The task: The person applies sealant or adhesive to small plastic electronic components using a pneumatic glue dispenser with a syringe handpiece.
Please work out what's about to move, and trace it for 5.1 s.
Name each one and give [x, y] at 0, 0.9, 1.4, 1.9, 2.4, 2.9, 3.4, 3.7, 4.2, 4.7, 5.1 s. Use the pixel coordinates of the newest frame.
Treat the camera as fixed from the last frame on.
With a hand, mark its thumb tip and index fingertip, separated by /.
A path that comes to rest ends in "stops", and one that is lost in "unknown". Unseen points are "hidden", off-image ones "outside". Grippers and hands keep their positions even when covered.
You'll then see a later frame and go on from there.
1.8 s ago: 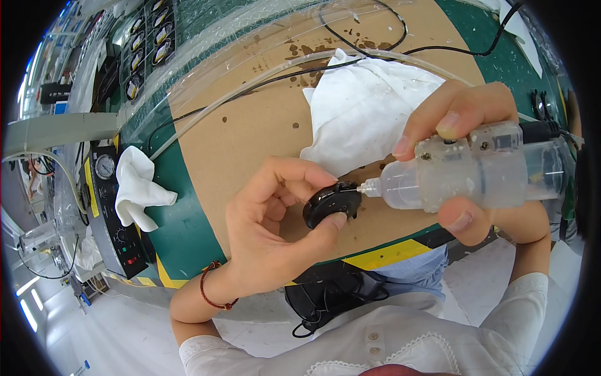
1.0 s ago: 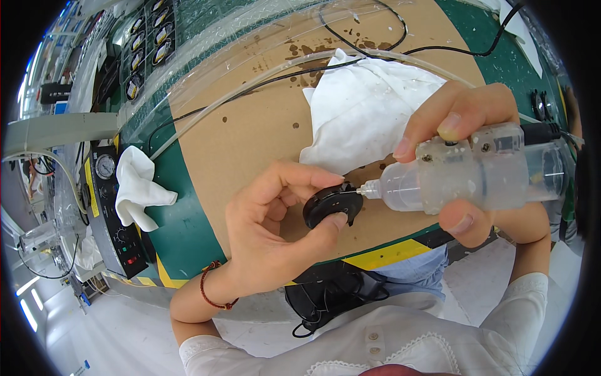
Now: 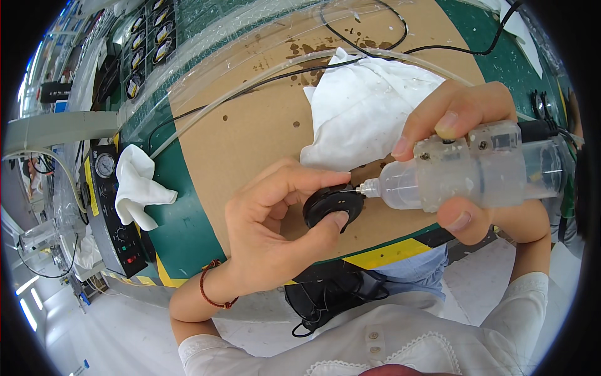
clear glue syringe with green cap: [470, 175] [464, 177] [474, 130] [447, 8] outside outside [439, 5] [439, 21] [460, 21] [477, 23] [448, 40]
round black plastic watch case: [333, 208] [333, 210] [327, 203] [407, 216] [515, 85] [506, 84] [525, 100] stops
left hand: [337, 219]/[341, 180] [336, 220]/[344, 181] [331, 219]/[337, 177] [451, 263]/[482, 140] [539, 99]/[523, 74] [515, 80]/[515, 43] unknown
right hand: [434, 249]/[450, 128] [423, 250]/[443, 123] [471, 239]/[452, 87] [443, 60]/[426, 64] [355, 58]/[347, 63] [314, 43]/[302, 51] [435, 43]/[415, 40] [421, 29]/[405, 25] [452, 26]/[429, 15] [469, 18]/[444, 8] [453, 28]/[426, 17]

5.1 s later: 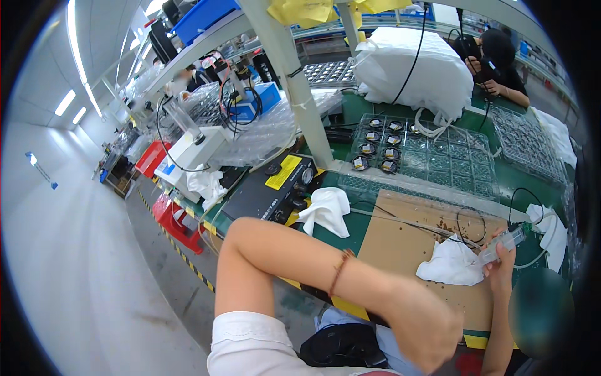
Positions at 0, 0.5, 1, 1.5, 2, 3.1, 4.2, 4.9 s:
round black plastic watch case: [389, 166] [396, 156] [395, 160] [437, 228] [420, 261] [409, 261] hidden [420, 270]
left hand: [422, 350]/[437, 337] [396, 166]/[395, 158] [398, 167]/[392, 152] [431, 224]/[432, 215] [416, 266]/[418, 250] [406, 271]/[410, 254] [395, 274]/[410, 258] [412, 281]/[424, 271]
right hand: [502, 242]/[498, 234] [500, 246]/[496, 238] [497, 247]/[494, 239] [502, 247]/[497, 238] [501, 247]/[497, 239] [491, 250]/[490, 243] [489, 249]/[485, 247] [488, 251]/[486, 247]

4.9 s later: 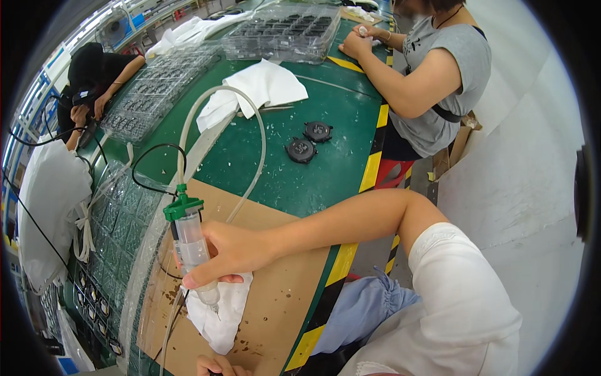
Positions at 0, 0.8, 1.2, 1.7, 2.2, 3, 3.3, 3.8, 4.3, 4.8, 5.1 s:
clear glue syringe with green cap: [193, 249] [192, 248] [191, 247] [190, 243] [189, 244] [207, 247] [217, 273] [232, 322] [224, 331] stops
round black plastic watch case: [215, 373] hidden hidden hidden [219, 374] [246, 360] [241, 351] [249, 354] [256, 353] stops
left hand: outside/[218, 367] outside/[213, 375] outside outside outside/[213, 364] [267, 366]/[245, 354] [251, 356]/[232, 344] [259, 356]/[246, 345] [265, 356]/[253, 346] stops

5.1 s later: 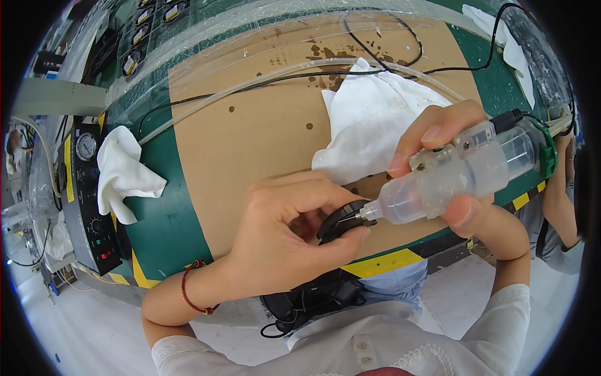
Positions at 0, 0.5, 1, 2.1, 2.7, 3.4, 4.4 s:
clear glue syringe with green cap: [457, 173] [461, 169] [463, 167] [468, 168] [474, 168] [476, 172] [473, 178]
left hand: [349, 237]/[355, 212] [353, 241]/[355, 214] [355, 242]/[359, 214] [355, 246]/[360, 212] [355, 245]/[361, 208] [354, 247]/[364, 206] [349, 239]/[358, 192]
right hand: [462, 253]/[438, 132] [467, 243]/[436, 130] [484, 206]/[437, 115] [493, 203]/[445, 115] [503, 206]/[451, 114] [481, 253]/[457, 130] [459, 261]/[454, 142]

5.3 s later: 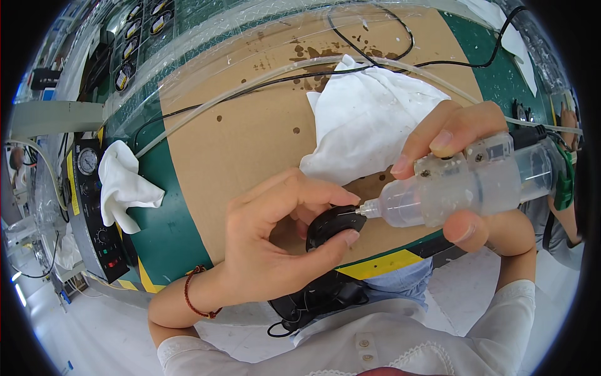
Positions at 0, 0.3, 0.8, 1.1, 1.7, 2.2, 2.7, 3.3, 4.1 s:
right hand: [445, 272]/[451, 141] [447, 273]/[452, 144] [449, 274]/[457, 142] [451, 274]/[457, 140] [445, 272]/[457, 146] [441, 270]/[451, 147] [440, 267]/[451, 148] [434, 269]/[448, 147] [427, 267]/[445, 151]

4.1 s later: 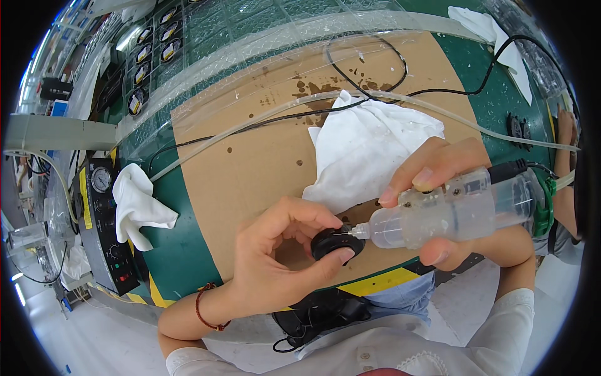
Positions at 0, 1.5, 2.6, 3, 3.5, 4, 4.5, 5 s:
clear glue syringe with green cap: [451, 211] [454, 220] [456, 222] [455, 222] [454, 221] [456, 224] [455, 229] [458, 232]
round black plastic watch case: [337, 243] [337, 240] [334, 240] [332, 242] [328, 244] stops
right hand: [414, 281]/[428, 179] [413, 297]/[439, 186] [417, 297]/[444, 186] [415, 294]/[448, 187] [415, 290]/[447, 188] [418, 290]/[444, 189] [421, 293]/[445, 195] [420, 294]/[449, 200]

